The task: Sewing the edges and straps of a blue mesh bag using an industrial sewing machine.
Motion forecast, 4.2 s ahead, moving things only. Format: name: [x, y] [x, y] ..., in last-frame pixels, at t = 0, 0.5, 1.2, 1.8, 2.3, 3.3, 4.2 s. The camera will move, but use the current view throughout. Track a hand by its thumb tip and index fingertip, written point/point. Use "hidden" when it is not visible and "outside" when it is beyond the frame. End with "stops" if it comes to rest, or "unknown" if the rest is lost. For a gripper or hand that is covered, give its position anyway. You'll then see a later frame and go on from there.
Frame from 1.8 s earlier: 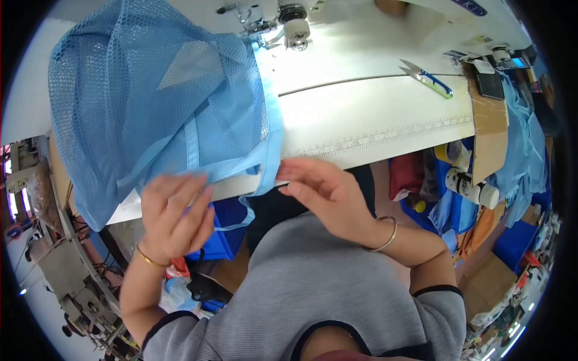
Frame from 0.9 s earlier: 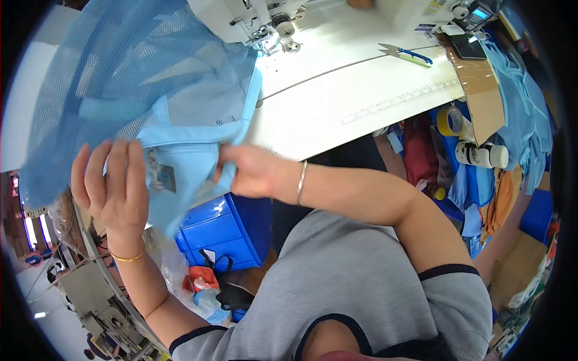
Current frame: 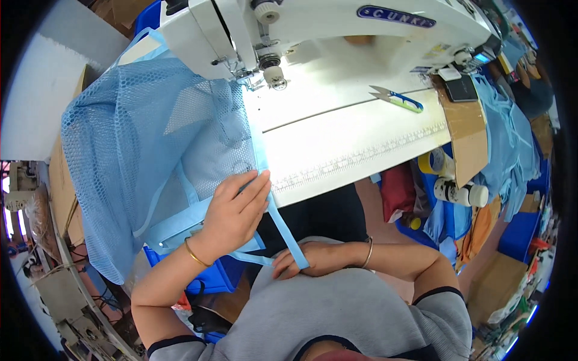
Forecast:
blue mesh bag with light blue straps: [158, 158] [153, 153] [146, 135] [144, 136] [145, 122] stops
left hand: [261, 204]/[267, 184] [255, 183]/[265, 161] [246, 148]/[258, 124] [256, 164]/[253, 131] [250, 144]/[248, 113] [245, 159]/[254, 129] [225, 167]/[235, 143]
right hand: [294, 276]/[283, 281] [291, 263]/[283, 272] [279, 254]/[269, 264] [276, 266]/[266, 271] [275, 256]/[267, 261] [266, 253]/[250, 251] [257, 225]/[242, 230]

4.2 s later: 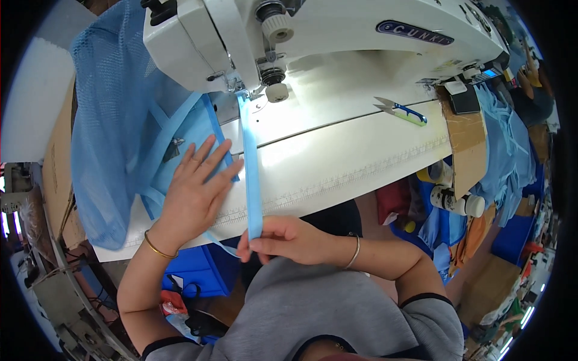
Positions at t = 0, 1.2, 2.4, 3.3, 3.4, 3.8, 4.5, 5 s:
blue mesh bag with light blue straps: [135, 131] [136, 128] [127, 124] [129, 163] [132, 177] [123, 175] [123, 175] [138, 176]
left hand: [221, 181]/[231, 155] [254, 162]/[250, 127] [206, 141]/[209, 119] [210, 252]/[216, 246] [224, 255]/[229, 233] [232, 306]/[238, 283] [185, 138]/[179, 111] [256, 175]/[249, 140]
right hand: [255, 244]/[240, 248] [255, 215]/[235, 215] [235, 170]/[219, 167] [244, 216]/[230, 213] [235, 215]/[218, 214] [239, 227]/[235, 232] [257, 228]/[249, 226] [258, 229]/[253, 232]

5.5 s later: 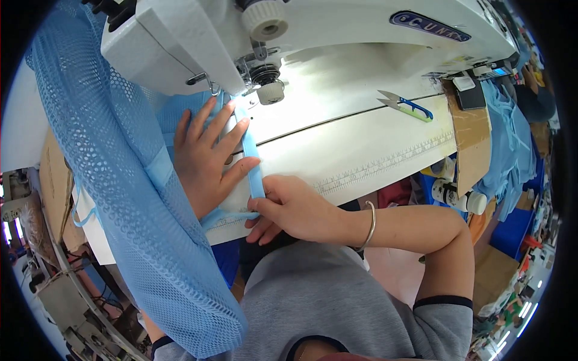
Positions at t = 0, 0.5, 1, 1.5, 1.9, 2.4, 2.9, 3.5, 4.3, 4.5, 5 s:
blue mesh bag with light blue straps: [135, 171] [144, 163] [134, 178] [102, 235] [128, 196] [159, 232] [153, 217] [159, 208] [159, 205] [167, 187] [164, 172]
left hand: [251, 160]/[241, 123] [249, 149]/[239, 118] [233, 233]/[207, 177] outside/[166, 326] [149, 255]/[164, 220] [230, 216]/[240, 193] [246, 212]/[260, 190] [233, 176]/[251, 152] [214, 149]/[222, 119] [240, 275]/[229, 249] [197, 217]/[190, 201]
right hand: [251, 203]/[248, 209] [245, 173]/[245, 187] [235, 194]/[252, 204] [185, 246]/[189, 254] [190, 254]/[193, 258] [270, 282]/[271, 282] [281, 276]/[275, 276] [278, 266]/[266, 264] [261, 250]/[247, 245] [263, 252]/[246, 243] [256, 258]/[246, 256]

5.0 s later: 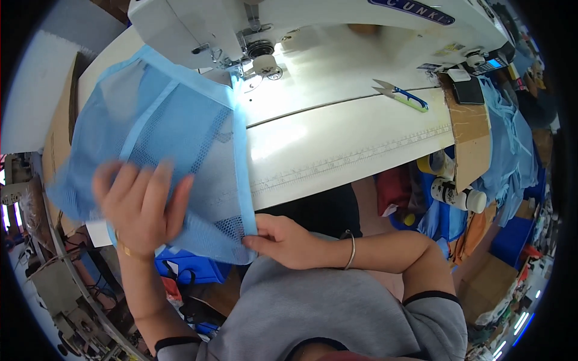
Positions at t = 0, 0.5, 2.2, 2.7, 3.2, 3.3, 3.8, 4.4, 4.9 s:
blue mesh bag with light blue straps: [163, 149] [155, 144] [148, 130] [145, 118] [133, 112] [127, 110] [130, 138] [148, 157] [146, 149]
left hand: [191, 192]/[185, 175] [243, 177]/[244, 137] [242, 179]/[253, 152] [239, 151]/[247, 129] [233, 129]/[223, 121] [234, 119]/[222, 112] [221, 152]/[218, 150] [242, 167]/[246, 144] [240, 151]/[243, 127]
right hand: [248, 241]/[238, 240] [262, 240]/[251, 239] [276, 193]/[267, 177] [275, 169]/[266, 154] [254, 208]/[248, 198] [228, 207]/[222, 192] [206, 211]/[198, 213] [247, 223]/[248, 231] [246, 209]/[253, 222]

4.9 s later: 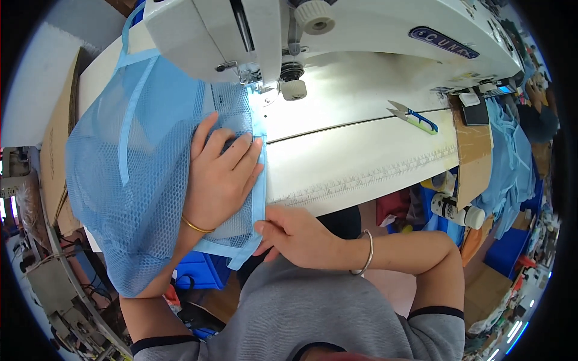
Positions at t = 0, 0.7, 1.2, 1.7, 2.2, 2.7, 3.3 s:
blue mesh bag with light blue straps: [158, 162] [155, 156] [153, 156] [152, 154] [144, 154] [140, 145] hidden
left hand: [254, 167]/[260, 143] [252, 142]/[255, 120] [254, 133]/[253, 112] [257, 125]/[252, 109] [256, 119]/[243, 103] [257, 160]/[239, 114] unknown
right hand: [258, 225]/[264, 237] [257, 199]/[271, 213] [259, 189]/[273, 203] [265, 178]/[278, 193] [263, 163]/[271, 180] [288, 194]/[288, 199] [309, 208]/[303, 206]

